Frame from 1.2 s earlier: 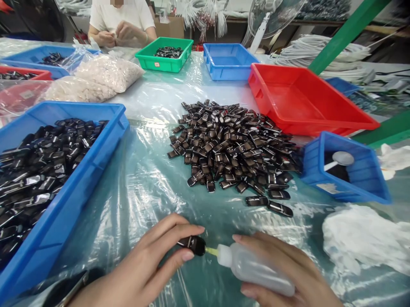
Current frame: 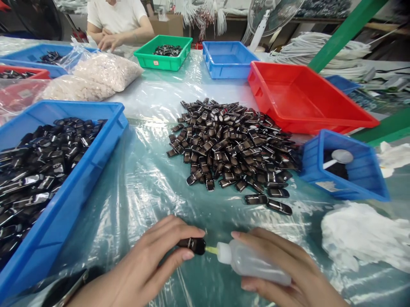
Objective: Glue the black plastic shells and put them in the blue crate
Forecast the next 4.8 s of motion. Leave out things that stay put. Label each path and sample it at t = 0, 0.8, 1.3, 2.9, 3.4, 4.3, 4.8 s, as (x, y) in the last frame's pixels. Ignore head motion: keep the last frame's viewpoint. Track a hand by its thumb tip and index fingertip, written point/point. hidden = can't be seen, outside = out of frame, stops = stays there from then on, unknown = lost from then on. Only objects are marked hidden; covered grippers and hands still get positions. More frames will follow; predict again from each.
translucent glue bottle with yellow nozzle: (252, 262) (249, 212) (249, 212) (254, 213) (255, 213) (251, 232) (245, 253)
black plastic shell: (192, 245) (174, 210) (177, 221) hidden hidden hidden hidden
black plastic shell: (193, 177) (193, 177) (193, 177) (193, 177) (180, 184) (180, 210) (180, 219)
left hand: (188, 249)/(207, 242) (171, 210)/(183, 215) (180, 221)/(190, 214) (161, 207)/(178, 179) (182, 187)/(184, 190) (178, 214)/(190, 213) (180, 223)/(197, 214)
right hand: (243, 277)/(233, 239) (260, 235)/(262, 233) (202, 231)/(199, 239) (253, 211)/(267, 185) (246, 215)/(243, 199) (238, 232)/(229, 208) (231, 254)/(223, 231)

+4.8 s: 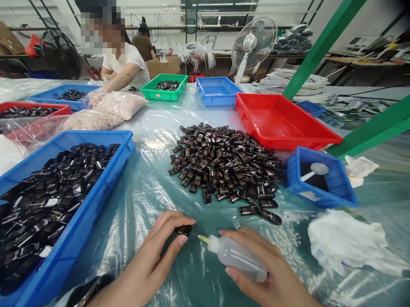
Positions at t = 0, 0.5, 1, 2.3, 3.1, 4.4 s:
translucent glue bottle with yellow nozzle: (238, 258) (238, 261) (237, 262) (235, 262) (238, 263) (236, 214)
black plastic shell: (183, 230) (189, 243) (187, 248) (184, 247) (186, 250) (168, 219)
left hand: (183, 234)/(196, 225) (185, 246)/(202, 237) (187, 253)/(202, 242) (188, 254)/(198, 236) (188, 255)/(203, 240) (165, 217)/(175, 225)
right hand: (228, 262)/(220, 239) (224, 271)/(220, 239) (224, 274)/(216, 242) (225, 272)/(218, 242) (228, 272)/(218, 242) (248, 233)/(255, 223)

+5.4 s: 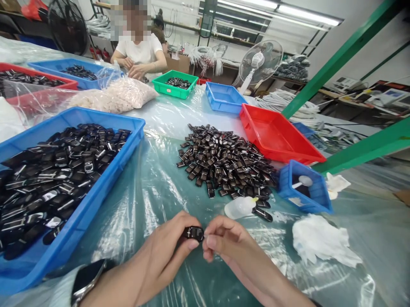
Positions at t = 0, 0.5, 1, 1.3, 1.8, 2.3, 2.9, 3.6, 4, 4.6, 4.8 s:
translucent glue bottle with yellow nozzle: (239, 207) (239, 207) (239, 207) (238, 215) (238, 219) (238, 221) (237, 225) (245, 238) (246, 246) (243, 249) (243, 250)
black plastic shell: (193, 234) (203, 263) hidden hidden hidden hidden hidden hidden hidden hidden hidden
black plastic shell: hidden hidden hidden (199, 170) (194, 187) (188, 196) (192, 207) (187, 217) (193, 213) (199, 221) (200, 226)
left hand: (194, 237)/(203, 239) (213, 274)/(217, 260) unknown
right hand: (204, 234)/(206, 237) (209, 275)/(202, 247) (243, 215)/(256, 194) (236, 219)/(233, 206) (237, 223)/(232, 208) (236, 226)/(233, 208) (234, 230)/(231, 213) (238, 239)/(236, 218) (239, 249)/(233, 226) (239, 250)/(230, 228) (234, 254)/(229, 229)

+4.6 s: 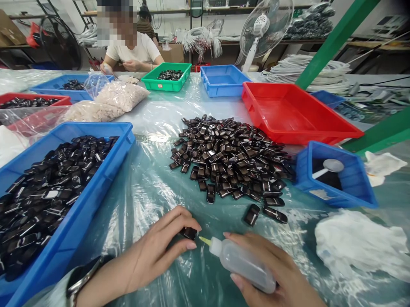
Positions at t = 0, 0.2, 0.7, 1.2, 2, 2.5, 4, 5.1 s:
translucent glue bottle with yellow nozzle: (243, 264) (243, 266) (242, 265) (242, 265) (243, 263) (245, 261) (256, 243) (236, 213)
black plastic shell: (188, 232) (189, 238) (190, 243) (190, 242) (191, 237) (191, 236) (183, 214) (179, 222)
left hand: (193, 239)/(203, 235) (195, 245)/(204, 240) (197, 253)/(204, 245) (195, 252)/(203, 244) (194, 243)/(207, 231) (191, 242)/(209, 228) (181, 212)/(194, 213) (184, 223)/(193, 221)
right hand: (240, 264)/(225, 239) (233, 270)/(224, 240) (232, 275)/(222, 240) (233, 274)/(222, 242) (234, 267)/(225, 239) (236, 267)/(226, 237) (247, 245)/(242, 220) (205, 231)/(201, 239)

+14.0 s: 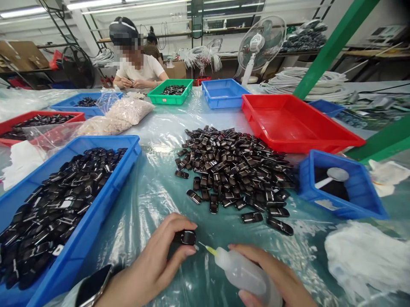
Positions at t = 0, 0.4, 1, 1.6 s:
black plastic shell: (185, 237) (193, 247) (194, 252) (194, 254)
left hand: (188, 245)/(195, 228) (193, 254)/(205, 243) (197, 261)/(206, 247) (200, 265)/(205, 249)

